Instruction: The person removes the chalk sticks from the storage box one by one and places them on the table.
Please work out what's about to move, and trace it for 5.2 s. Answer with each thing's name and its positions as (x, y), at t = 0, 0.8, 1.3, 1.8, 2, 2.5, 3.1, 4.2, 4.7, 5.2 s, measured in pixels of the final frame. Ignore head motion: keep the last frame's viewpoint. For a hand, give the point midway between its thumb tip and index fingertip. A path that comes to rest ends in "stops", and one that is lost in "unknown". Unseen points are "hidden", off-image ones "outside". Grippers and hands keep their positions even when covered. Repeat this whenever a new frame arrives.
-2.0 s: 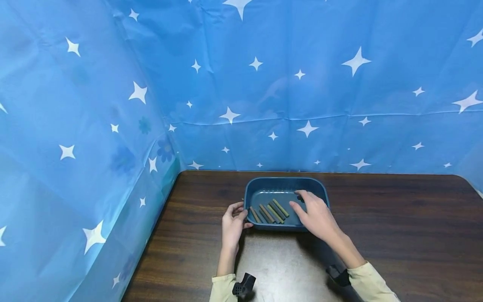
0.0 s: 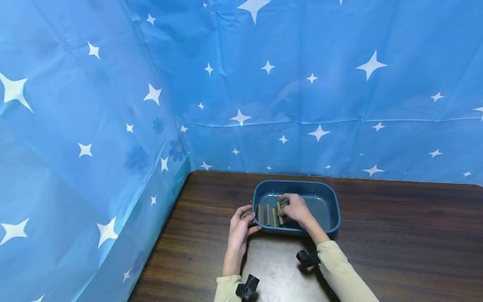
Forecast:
olive green chalk stick: (280, 212) (332, 197) (378, 207) (395, 227) (397, 232) (394, 235) stops
right hand: (271, 201) (320, 184) (362, 194) (380, 215) (381, 219) unknown

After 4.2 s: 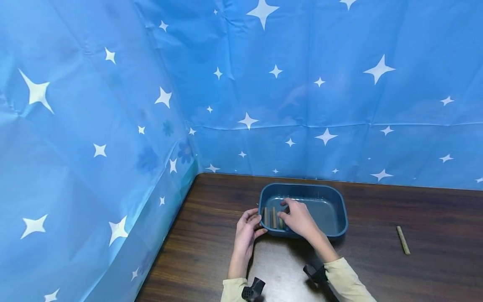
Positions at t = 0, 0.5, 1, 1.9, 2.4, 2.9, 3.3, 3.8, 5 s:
dark gray chalk stick: hidden hidden hidden (289, 217) (307, 211) (333, 207) (354, 210) (384, 220) (409, 237)
right hand: (272, 205) (274, 210) (274, 209) (277, 206) (295, 199) (320, 195) (342, 197) (370, 206) (394, 221)

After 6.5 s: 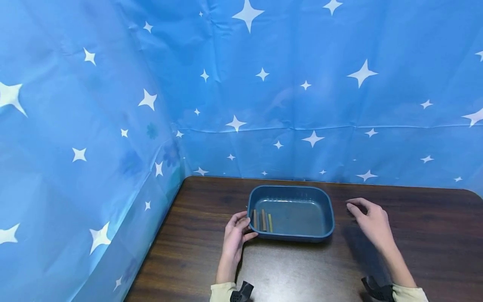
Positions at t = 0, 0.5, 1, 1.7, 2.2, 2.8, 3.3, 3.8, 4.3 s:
olive green chalk stick: (270, 223) (270, 223) (270, 223) (270, 223) (270, 223) (267, 220) (267, 220) (274, 220) (290, 213)
right hand: (335, 198) (302, 201) (279, 208) (265, 212) (260, 212) (259, 215) (259, 214) (266, 210) (279, 202)

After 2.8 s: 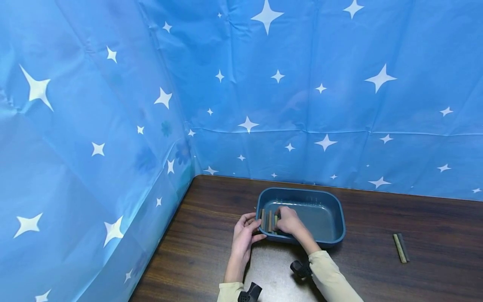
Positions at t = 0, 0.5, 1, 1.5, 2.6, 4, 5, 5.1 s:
olive green chalk stick: (275, 222) (276, 222) (283, 222) (300, 216) (342, 215) (384, 225) (410, 241) (412, 243)
right hand: (267, 216) (268, 215) (275, 212) (289, 204) (329, 202) (367, 211) (391, 226) (393, 228)

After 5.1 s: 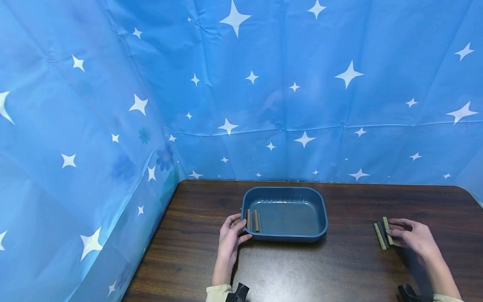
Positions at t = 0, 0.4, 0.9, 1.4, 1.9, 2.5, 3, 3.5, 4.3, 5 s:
right hand: (373, 218) (377, 223) (375, 223) (377, 218) (372, 206) (349, 200) (327, 198) (309, 199) (289, 204) (266, 213)

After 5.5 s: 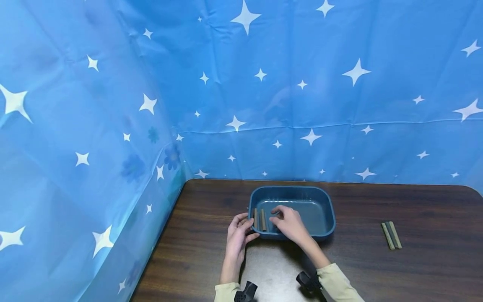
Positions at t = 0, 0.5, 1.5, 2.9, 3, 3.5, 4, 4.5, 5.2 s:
blue-gray chalk stick: (267, 221) (267, 221) (266, 217) (295, 200) (305, 198) (368, 193) (394, 206) (404, 227) (400, 231)
right hand: (263, 211) (259, 212) (259, 213) (286, 190) (296, 187) (353, 182) (379, 197) (389, 217) (387, 218)

